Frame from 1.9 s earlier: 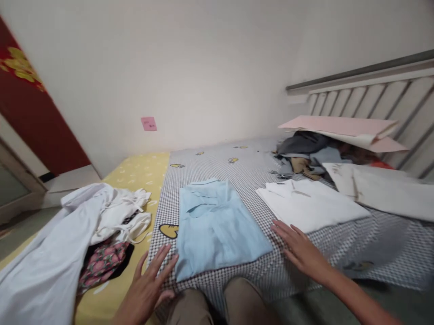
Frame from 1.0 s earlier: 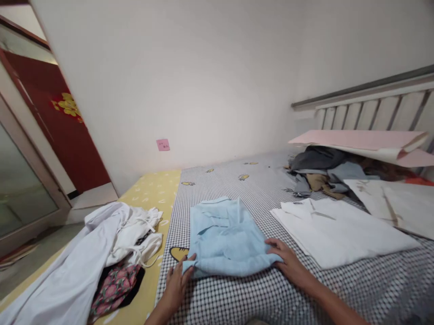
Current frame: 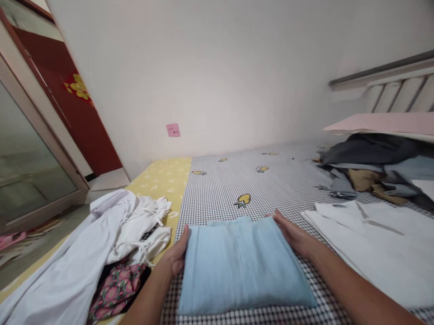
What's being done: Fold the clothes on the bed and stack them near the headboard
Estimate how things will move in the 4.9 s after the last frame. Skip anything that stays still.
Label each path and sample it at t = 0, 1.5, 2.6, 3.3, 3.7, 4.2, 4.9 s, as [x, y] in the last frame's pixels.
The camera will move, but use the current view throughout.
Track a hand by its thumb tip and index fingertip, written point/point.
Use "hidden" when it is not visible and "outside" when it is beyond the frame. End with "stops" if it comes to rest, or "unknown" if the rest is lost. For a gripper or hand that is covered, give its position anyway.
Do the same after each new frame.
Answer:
light blue collared shirt: [241, 265] [238, 267] [238, 263] [244, 263] [248, 262] [246, 268] [247, 272]
left hand: [191, 227]/[203, 239] [225, 258]/[225, 242] unknown
right hand: [269, 213]/[262, 220] [246, 248]/[244, 233] [223, 292]/[203, 271] unknown

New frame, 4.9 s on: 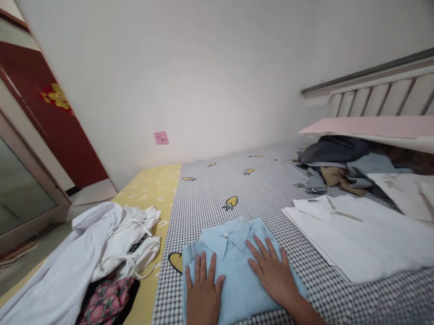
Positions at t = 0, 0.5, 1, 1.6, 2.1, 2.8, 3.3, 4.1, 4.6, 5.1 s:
light blue collared shirt: [237, 271] [237, 271] [237, 271] [237, 271] [237, 271] [235, 266] [228, 252] [340, 210] [342, 232] [341, 234]
left hand: [216, 276]/[215, 255] [218, 274]/[213, 254] outside outside outside [193, 269]/[184, 262] unknown
right hand: [249, 259]/[247, 242] [250, 257]/[247, 242] [302, 305]/[286, 273] outside outside [277, 257]/[284, 247] [265, 255]/[257, 242] [408, 191]/[400, 185] [420, 212]/[425, 204] [352, 211]/[349, 204]

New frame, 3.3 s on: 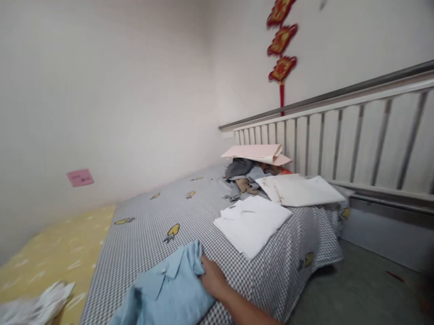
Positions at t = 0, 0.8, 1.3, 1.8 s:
light blue collared shirt: [170, 293] [244, 212] [253, 227] [252, 229]
right hand: [202, 275]/[196, 267] [267, 191]/[263, 188] [277, 201]/[279, 195] [253, 210]/[253, 205]

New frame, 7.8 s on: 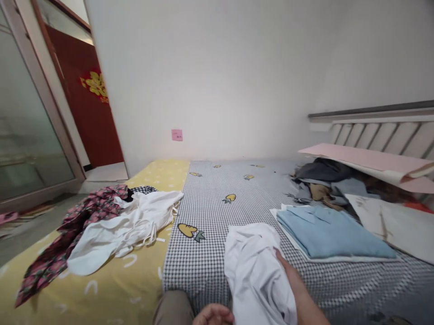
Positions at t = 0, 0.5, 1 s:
white long-sleeved shirt: [259, 275] [222, 284] [220, 276]
right hand: [273, 246]/[257, 254] [222, 242]/[218, 230] [260, 284]/[257, 283]

